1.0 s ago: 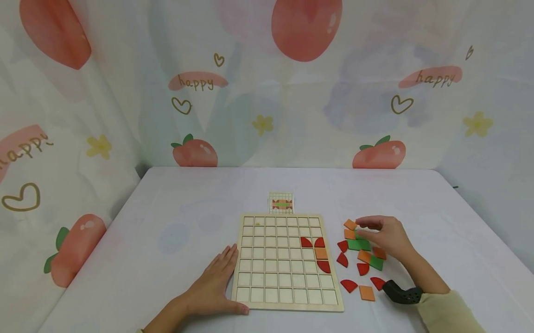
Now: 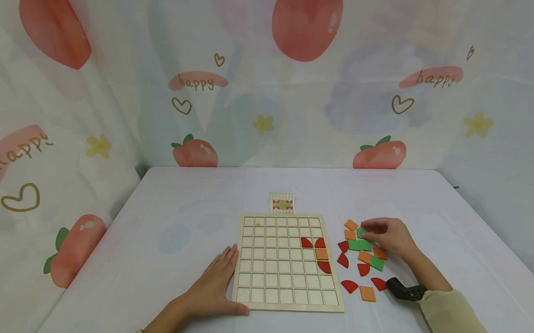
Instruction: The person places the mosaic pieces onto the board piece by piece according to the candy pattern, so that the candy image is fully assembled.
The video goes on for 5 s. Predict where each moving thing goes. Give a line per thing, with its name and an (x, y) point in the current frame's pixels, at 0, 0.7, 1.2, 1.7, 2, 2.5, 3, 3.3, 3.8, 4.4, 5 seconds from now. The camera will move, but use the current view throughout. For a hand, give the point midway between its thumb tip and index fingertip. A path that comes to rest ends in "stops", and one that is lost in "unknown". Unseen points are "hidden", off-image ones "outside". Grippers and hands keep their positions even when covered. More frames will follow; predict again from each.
green square tile: (362, 233) (363, 232) (359, 232) (346, 232) (333, 236) (321, 244) (312, 249) (310, 251) stops
right hand: (370, 228) (371, 231) (368, 229) (355, 230) (343, 235) (330, 243) (321, 249) stops

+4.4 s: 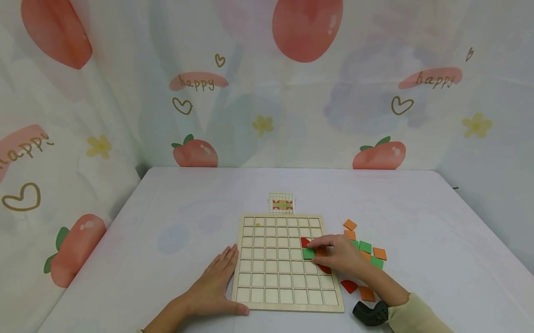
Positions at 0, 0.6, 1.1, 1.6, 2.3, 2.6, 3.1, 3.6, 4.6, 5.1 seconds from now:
red quarter-circle tile: (343, 261) (343, 261) (343, 261) (343, 261) (343, 261) (344, 260) (345, 264) (344, 262) (317, 265) (311, 268)
right hand: (317, 253) (318, 252) (334, 242) (345, 249) (349, 259) (350, 260) (350, 263) (349, 261) (321, 263) (317, 267)

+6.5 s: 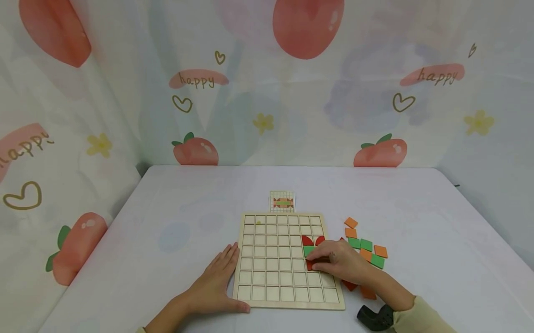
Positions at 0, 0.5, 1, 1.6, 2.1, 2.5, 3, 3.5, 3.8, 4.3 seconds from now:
right hand: (318, 263) (318, 263) (320, 261) (341, 241) (356, 226) (363, 221) stops

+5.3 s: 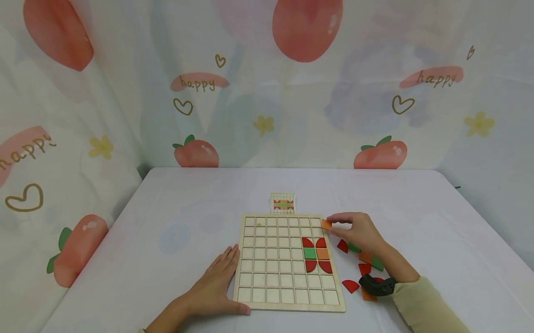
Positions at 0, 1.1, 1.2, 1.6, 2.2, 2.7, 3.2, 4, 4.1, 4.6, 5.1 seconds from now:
orange square tile: (326, 225) (303, 236) (301, 236) (298, 240) stops
right hand: (337, 224) (312, 236) (311, 236) (307, 239) (306, 240) (306, 241) (306, 240) (333, 239) (338, 239) (353, 241) (361, 244)

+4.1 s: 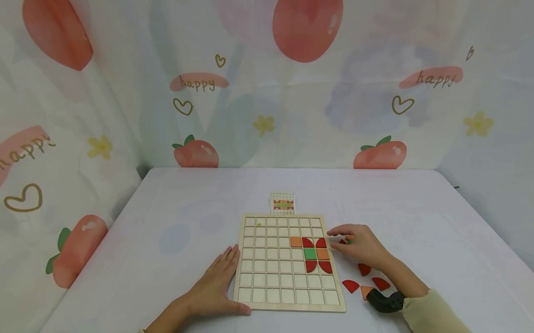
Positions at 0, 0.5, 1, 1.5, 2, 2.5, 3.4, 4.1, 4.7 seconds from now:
green square tile: (355, 244) (355, 244) (354, 245) (353, 245) (353, 245) (344, 243) (321, 244) (309, 245) (302, 249)
right hand: (338, 239) (353, 241) (361, 244) (359, 245) (360, 245) (352, 243) (329, 243) (316, 244) (309, 250)

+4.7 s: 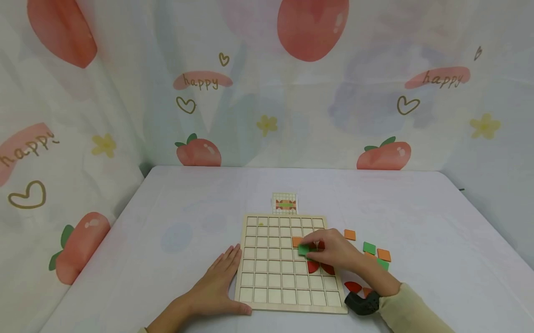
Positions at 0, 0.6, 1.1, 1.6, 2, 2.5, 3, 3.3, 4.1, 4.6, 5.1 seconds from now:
orange square tile: (350, 235) (350, 235) (350, 235) (350, 235) (350, 235) (350, 235) (350, 235) (350, 234) (350, 235) (346, 234) (333, 239)
right hand: (311, 250) (308, 251) (307, 252) (308, 253) (313, 249) (335, 241) (353, 234) (357, 233) (359, 234) (355, 233) (343, 237)

